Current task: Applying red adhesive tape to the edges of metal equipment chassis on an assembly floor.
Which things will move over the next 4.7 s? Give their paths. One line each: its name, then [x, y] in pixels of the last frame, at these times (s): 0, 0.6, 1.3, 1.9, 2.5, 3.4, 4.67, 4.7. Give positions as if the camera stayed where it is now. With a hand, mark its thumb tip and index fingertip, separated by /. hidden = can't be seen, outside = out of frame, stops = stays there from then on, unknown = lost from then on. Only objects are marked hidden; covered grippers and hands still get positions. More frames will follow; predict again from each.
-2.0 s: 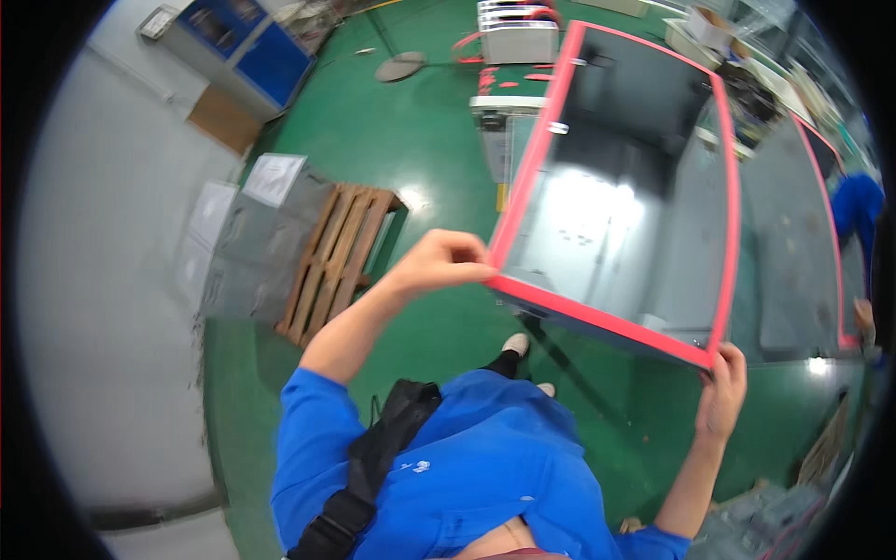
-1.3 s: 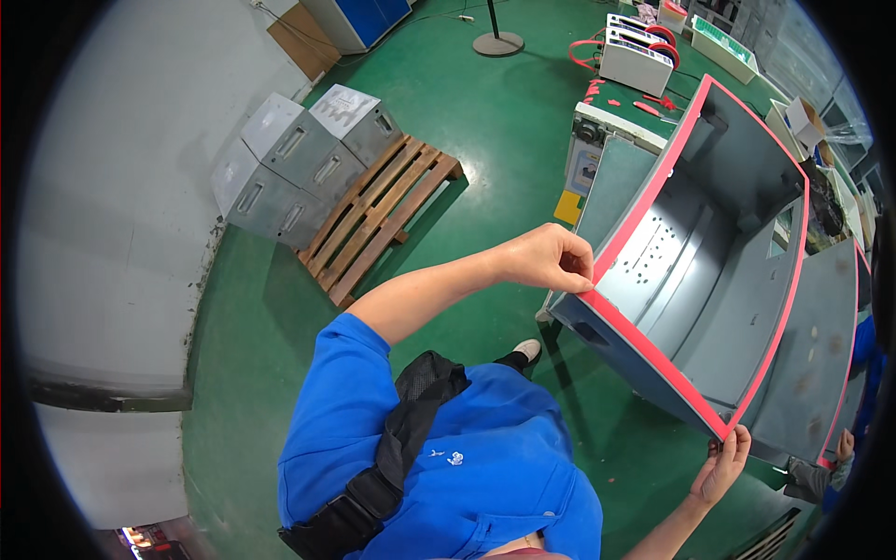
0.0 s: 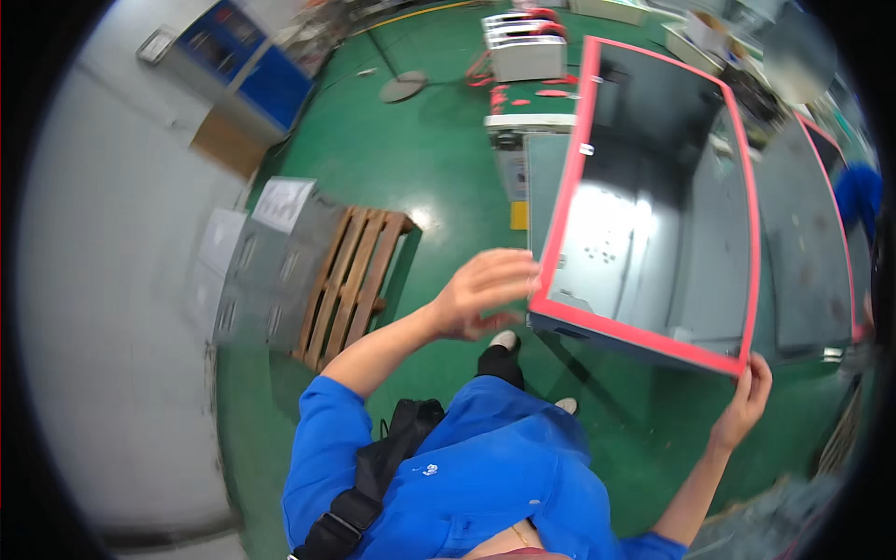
gray metal chassis with fully red-taped rim: [651, 217] [656, 209] [655, 215] [656, 210] [657, 211] [649, 206] [652, 191] [652, 192]
left hand: [520, 311]/[536, 284] [518, 326]/[542, 327] [666, 283]/[677, 294] [683, 337]/[678, 354] [592, 306]/[638, 291] [501, 294]/[519, 305] [605, 50]/[606, 36] [602, 50]/[603, 37]
right hand: [751, 369]/[752, 355] [747, 372]/[744, 366] [736, 409]/[739, 390] [682, 393]/[715, 374] [597, 340]/[617, 314] [549, 347]/[577, 327] [575, 310]/[626, 337] [551, 305]/[602, 335]

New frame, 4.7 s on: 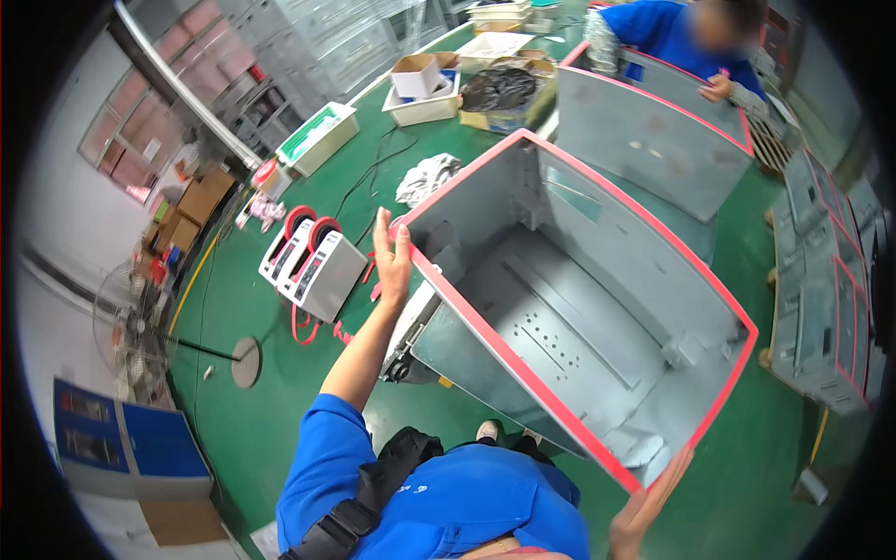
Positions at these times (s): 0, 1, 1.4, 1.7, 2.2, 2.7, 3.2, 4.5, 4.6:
gray metal chassis with fully red-taped rim: [567, 301] [610, 241] stops
gray metal chassis with patch marks: hidden outside outside outside outside outside outside [263, 540] [264, 540]
left hand: [401, 228]/[383, 210] [409, 404]/[400, 389] [330, 515]/[325, 511] outside outside outside outside outside outside
right hand: [648, 489]/[682, 453] [691, 286]/[703, 265] [328, 409]/[317, 402] [275, 469]/[276, 471] outside outside outside [219, 494]/[229, 490] [219, 493]/[228, 489]

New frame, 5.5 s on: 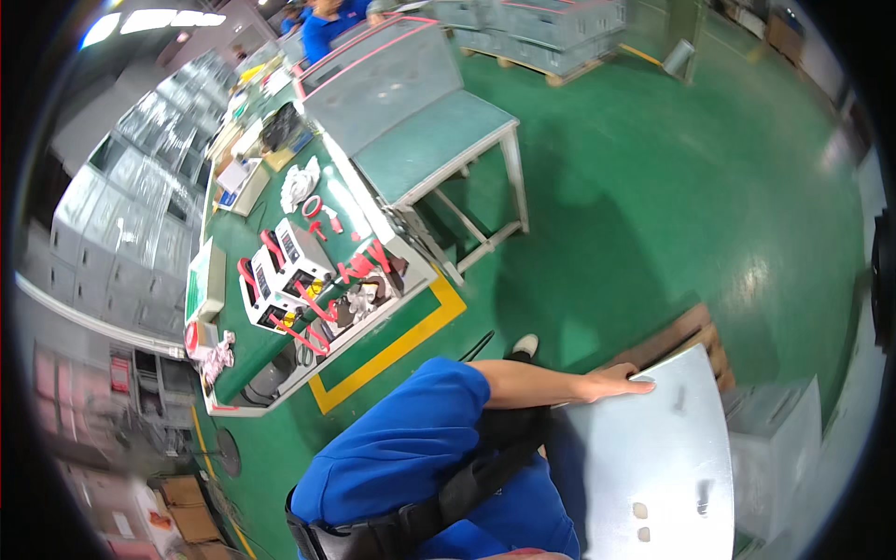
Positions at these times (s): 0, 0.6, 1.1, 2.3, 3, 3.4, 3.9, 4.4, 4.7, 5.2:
gray metal chassis with patch marks: [644, 469] [521, 133] [437, 87] [423, 111] stops
strip of red adhesive tape: [301, 337] [301, 337] [301, 337] [301, 337] [305, 333] [333, 228] [440, 105] [444, 54] [434, 59] [426, 67]
left hand: [656, 388]/[642, 379] [394, 153]/[417, 153] [337, 145]/[350, 144] [300, 317]/[299, 322] [291, 339]/[295, 344] [340, 240]/[338, 241] [435, 134]/[434, 134] [355, 133]/[355, 132] [335, 126]/[335, 128] [323, 133]/[322, 136]

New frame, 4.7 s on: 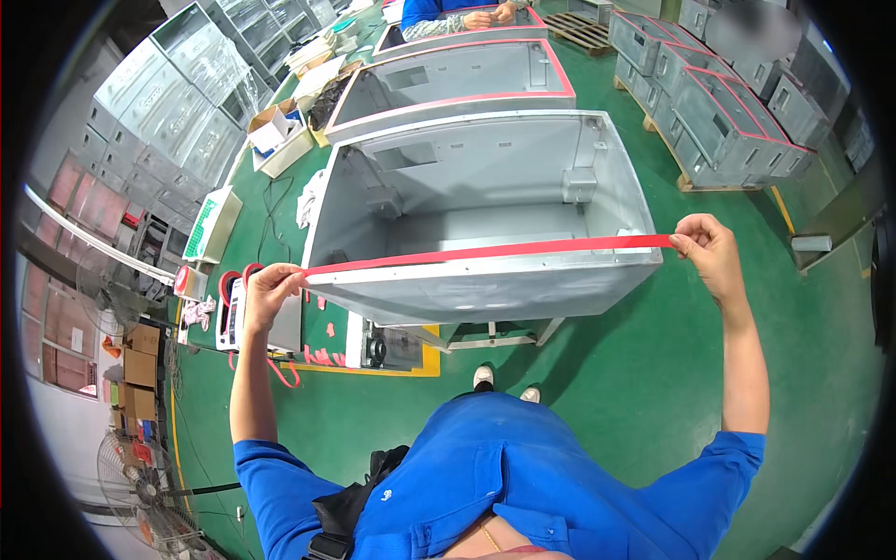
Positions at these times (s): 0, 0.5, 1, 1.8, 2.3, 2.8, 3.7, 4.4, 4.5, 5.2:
strip of red adhesive tape: [483, 252] [462, 244] [470, 241] [405, 213] [485, 247] [483, 260] stops
left hand: [301, 276]/[303, 275] [290, 270]/[289, 271] [291, 263]/[290, 266] [209, 264]/[211, 262] [287, 260]/[288, 260] [293, 274]/[295, 276] stops
right hand: [676, 236]/[680, 233] [655, 237]/[659, 241] [658, 240]/[661, 243] [626, 238]/[618, 236] [668, 245]/[670, 247] [658, 254]/[661, 256] [659, 257]/[661, 257] [659, 257]/[661, 257] [659, 257]/[661, 257] [664, 253]/[663, 245]

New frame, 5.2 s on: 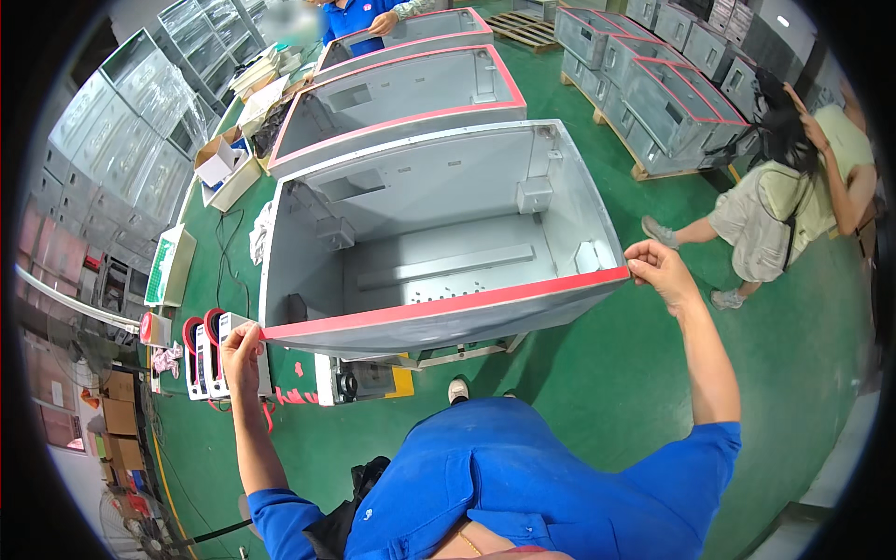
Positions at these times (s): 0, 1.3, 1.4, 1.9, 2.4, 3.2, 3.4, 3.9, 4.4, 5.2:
strip of red adhesive tape: [445, 304] [434, 307] [431, 308] [420, 306] [417, 302] [419, 296] [430, 294] [433, 289] [385, 312] [442, 298]
left hand: [253, 329]/[254, 328] [264, 328]/[261, 334] [265, 328]/[261, 333] [269, 325]/[268, 332] [271, 325]/[269, 332] [277, 321]/[275, 329] [278, 322]/[276, 328] [266, 321]/[258, 305] [276, 345]/[263, 324] [289, 344]/[281, 322]
right hand: [629, 263]/[628, 255] [624, 268]/[629, 253] [588, 285]/[595, 264] [494, 322]/[492, 286] [491, 317]/[486, 285] [498, 311]/[490, 283] [496, 312]/[487, 283] [496, 313]/[484, 284] [324, 360]/[301, 333] [363, 352]/[352, 324]

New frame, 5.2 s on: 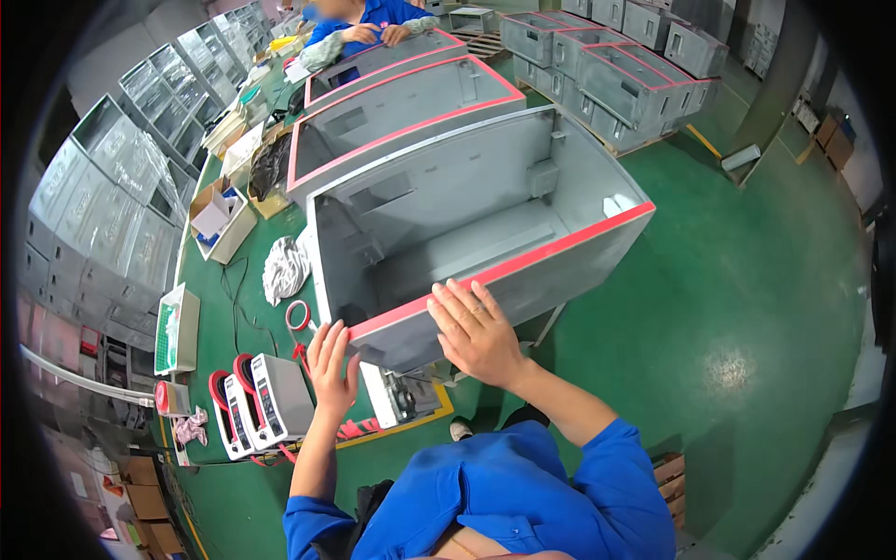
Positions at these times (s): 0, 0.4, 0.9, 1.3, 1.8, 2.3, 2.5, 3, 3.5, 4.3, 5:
gray metal chassis with patch marks: [469, 231] [469, 231] [469, 231] [469, 231] [469, 231] [470, 235] [467, 240] [483, 246] [497, 243] [511, 264] [511, 270]
strip of red adhesive tape: [504, 267] [501, 276] [501, 276] [501, 276] [501, 276] [492, 277] [490, 286] [543, 281] [573, 265] [613, 286] [608, 303]
left hand: [351, 357]/[343, 331] [346, 359]/[332, 335] [356, 364]/[338, 339] [375, 359]/[351, 333] [286, 427]/[269, 415] [333, 291]/[334, 270] [334, 297]/[337, 285] [382, 318]/[389, 302] [438, 360]/[439, 295] [432, 367]/[412, 338] [402, 364]/[399, 333]
right hand: [449, 331]/[437, 301] [520, 298]/[508, 268] [635, 235]/[637, 201] [411, 332]/[393, 305] [354, 391]/[329, 375] [555, 290]/[568, 280] [548, 280]/[568, 274] [591, 258]/[599, 246] [605, 263]/[606, 252] [537, 394]/[526, 375] [507, 404]/[488, 387]

